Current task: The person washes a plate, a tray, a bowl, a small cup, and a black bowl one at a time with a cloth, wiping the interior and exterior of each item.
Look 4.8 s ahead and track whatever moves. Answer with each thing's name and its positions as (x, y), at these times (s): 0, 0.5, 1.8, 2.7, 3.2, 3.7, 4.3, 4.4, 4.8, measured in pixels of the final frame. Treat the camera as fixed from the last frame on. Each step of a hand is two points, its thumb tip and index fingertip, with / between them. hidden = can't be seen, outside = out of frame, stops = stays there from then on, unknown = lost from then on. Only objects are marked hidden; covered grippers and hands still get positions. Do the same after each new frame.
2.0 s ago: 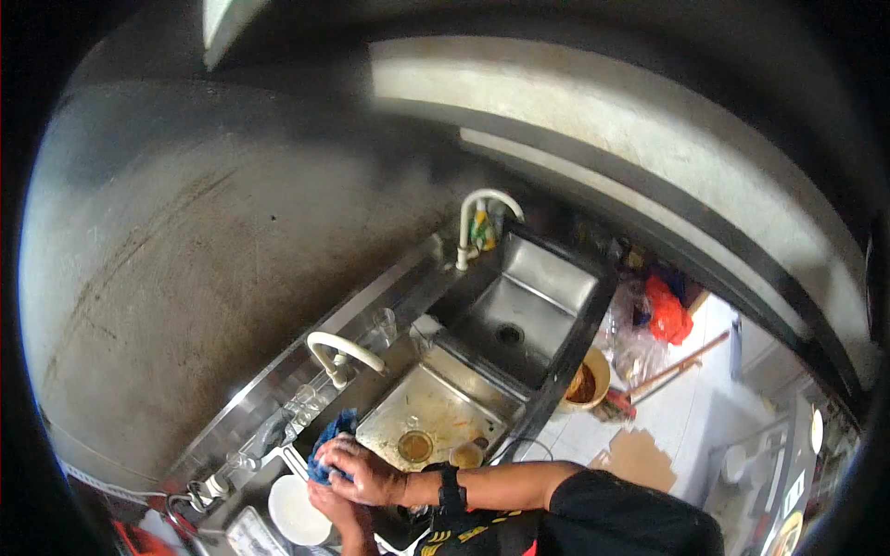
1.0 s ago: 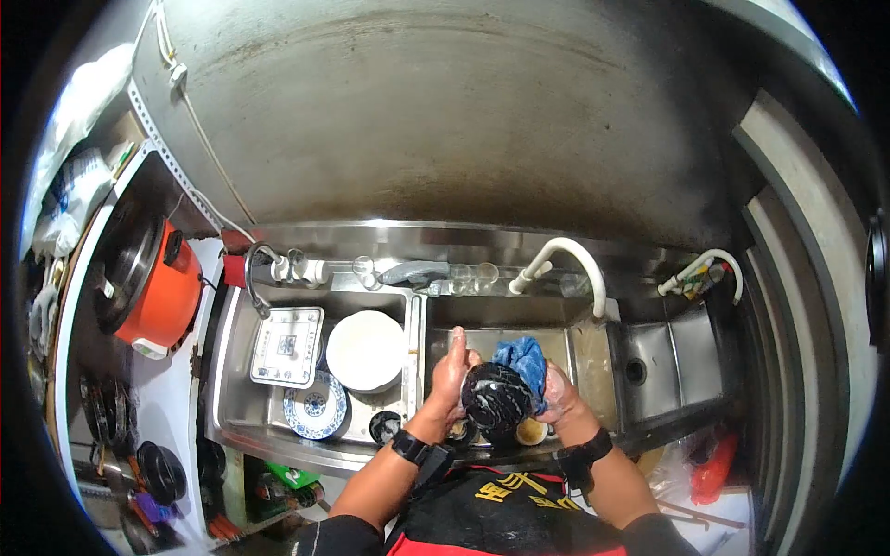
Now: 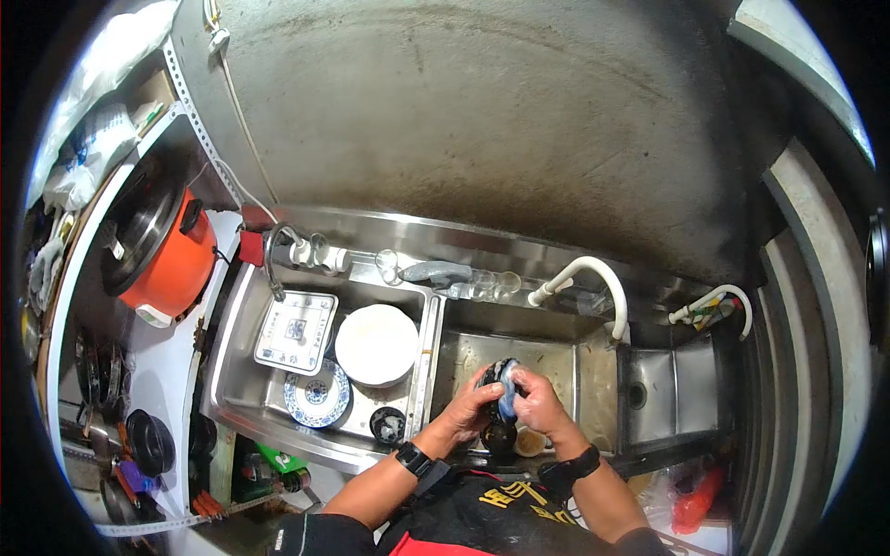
blue dishcloth: (509, 389) (507, 396) (505, 401) (533, 368) (524, 385) (517, 399) (505, 408) (493, 396) (546, 416)
small black bowl: (495, 388) (494, 387) (491, 387) (491, 394) (504, 383) (518, 357) (504, 360) (476, 354) (371, 394)
left hand: (502, 386)/(509, 365) (497, 383)/(506, 365) (495, 384)/(501, 365) (471, 389)/(482, 368) (488, 391)/(483, 350) (492, 370)/(484, 333) (481, 373)/(477, 342) (453, 371)/(453, 340) (357, 402)/(351, 394)
right hand: (507, 393)/(501, 385) (506, 393)/(503, 375) (502, 392)/(498, 382) (541, 369)/(535, 364) (504, 378)/(503, 363) (515, 361)/(509, 348) (487, 369)/(484, 360) (486, 391)/(481, 377) (547, 414)/(540, 401)

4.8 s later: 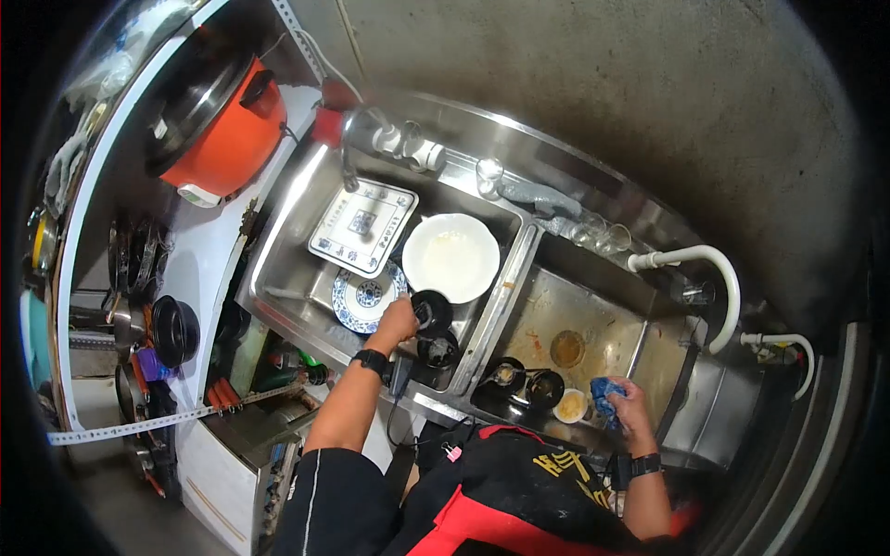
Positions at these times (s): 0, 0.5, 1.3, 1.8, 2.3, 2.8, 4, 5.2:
blue dishcloth: (606, 399) (618, 402) (663, 419) (650, 388) (643, 355) (689, 396) hidden (637, 382)
small black bowl: (430, 313) (441, 343) stops
small black bowl: (545, 388) (545, 388) (546, 390) (567, 386) (609, 376) (624, 362) (606, 362) (607, 365)
left hand: (413, 321)/(409, 309) (431, 334)/(425, 328) (534, 402)/(530, 400) (632, 371)/(625, 370) (627, 399)/(614, 401) (623, 330)/(641, 349) (628, 401)/(624, 356) (625, 386)/(627, 348)
right hand: (608, 397)/(606, 379) (624, 402)/(625, 395) (663, 433)/(673, 425) (639, 401)/(656, 383) (642, 353)/(637, 348) (680, 402)/(704, 389) (604, 398)/(610, 368) (626, 379)/(635, 362)

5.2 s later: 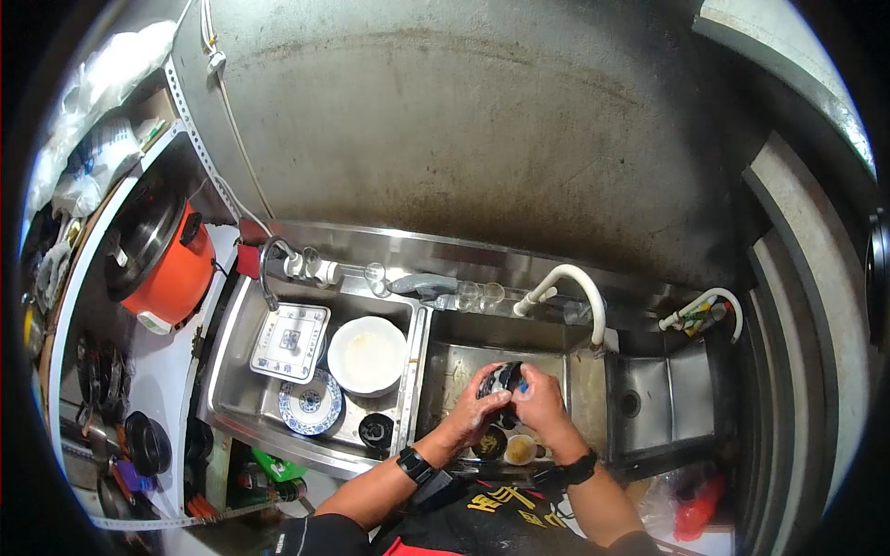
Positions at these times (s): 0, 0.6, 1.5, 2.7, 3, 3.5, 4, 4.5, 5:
blue dishcloth: (521, 388) (500, 404) (515, 366) (536, 351) (538, 384) (539, 424) (554, 423) (553, 425) (576, 433)
small black bowl: (499, 388) (493, 378) (506, 383) (525, 372) (500, 379) (361, 407) (378, 427) stops
left hand: (504, 391)/(503, 366) (483, 379)/(496, 366) (491, 385)/(505, 362) (505, 382)/(502, 343) (478, 385)/(482, 353) (346, 410)/(341, 399) (367, 417)/(363, 413) (484, 447)/(480, 447) (485, 446)/(485, 445)
right hand: (510, 388)/(512, 373) (505, 404)/(496, 391) (494, 382)/(499, 359) (523, 370)/(523, 353) (491, 400)/(482, 392) (538, 423)/(535, 413) (554, 419)/(555, 410) (573, 410)/(557, 412) (589, 420)/(581, 421)

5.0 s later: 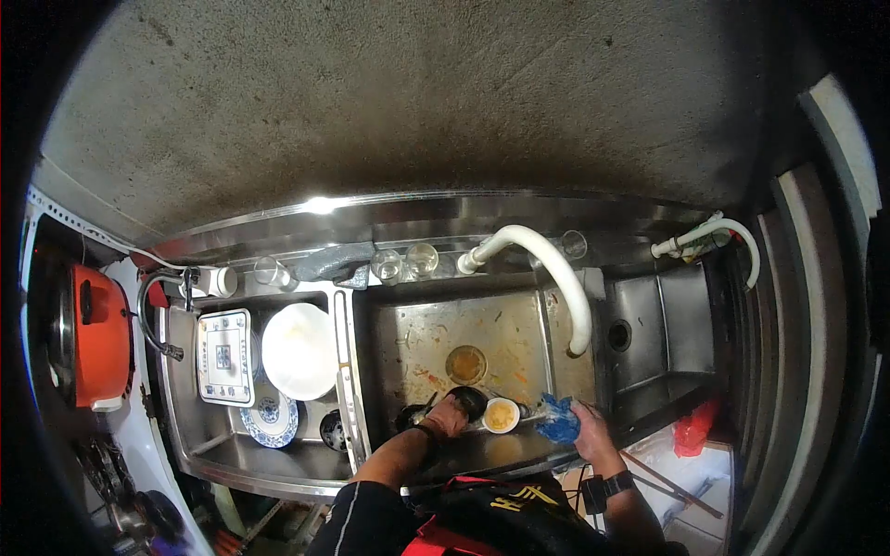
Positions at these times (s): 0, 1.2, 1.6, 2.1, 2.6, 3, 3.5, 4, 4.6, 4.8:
blue dishcloth: (559, 420) (431, 457) (483, 458) (506, 462) (462, 437) (440, 446) (442, 476) (452, 434) (438, 441) (434, 443)
small black bowl: (467, 404) hidden (460, 425) (466, 452) (445, 413) (433, 424) (438, 424) (430, 416) (438, 439) (424, 429)
left hand: (459, 422)/(459, 419) (416, 416)/(435, 420) (410, 420)/(435, 439) (432, 429)/(443, 452) (462, 456)/(439, 407) (433, 481)/(444, 424) (422, 465)/(439, 433) (419, 465)/(424, 411) (454, 497)/(433, 433) (429, 479)/(420, 425)
right hand: (574, 404)/(564, 403) (442, 480)/(439, 466) (497, 475)/(500, 458) (487, 434)/(470, 433) (469, 436)/(449, 431) (445, 467)/(451, 447) (447, 476)/(436, 469) (467, 460)/(468, 433) (439, 457)/(425, 440) (433, 455)/(425, 436)

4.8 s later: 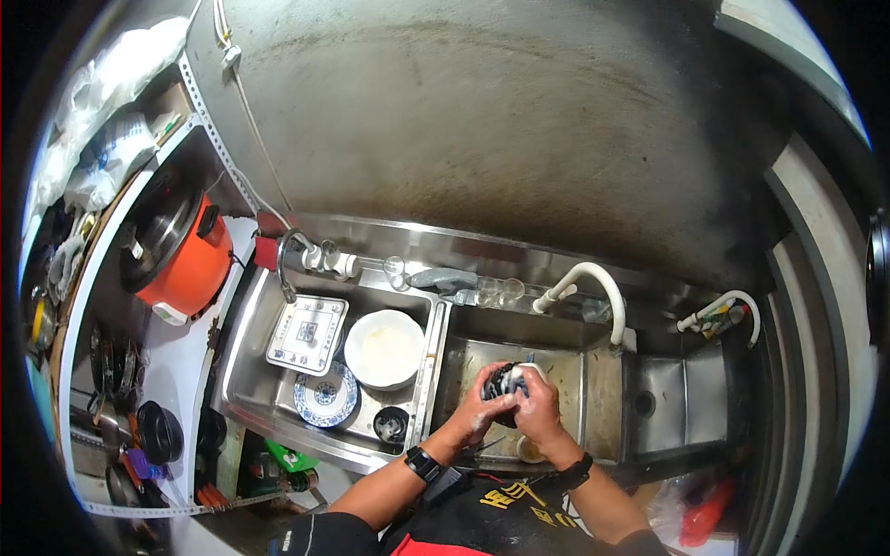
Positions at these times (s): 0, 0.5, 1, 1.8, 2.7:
blue dishcloth: (516, 382) (562, 409) (580, 417) (593, 420) (547, 388)
small black bowl: (501, 388) (389, 400) (393, 422) stops
small black bowl: (465, 441) (465, 441) (465, 441) (463, 438) (520, 373)
left hand: (512, 399)/(509, 368) (373, 390)/(375, 386) (381, 410)/(376, 407) (484, 449)/(481, 449) (531, 389)/(531, 377)
right hand: (513, 392)/(511, 375) (568, 397)/(559, 395) (598, 410)/(593, 396) (609, 418)/(603, 409) (532, 397)/(545, 372)

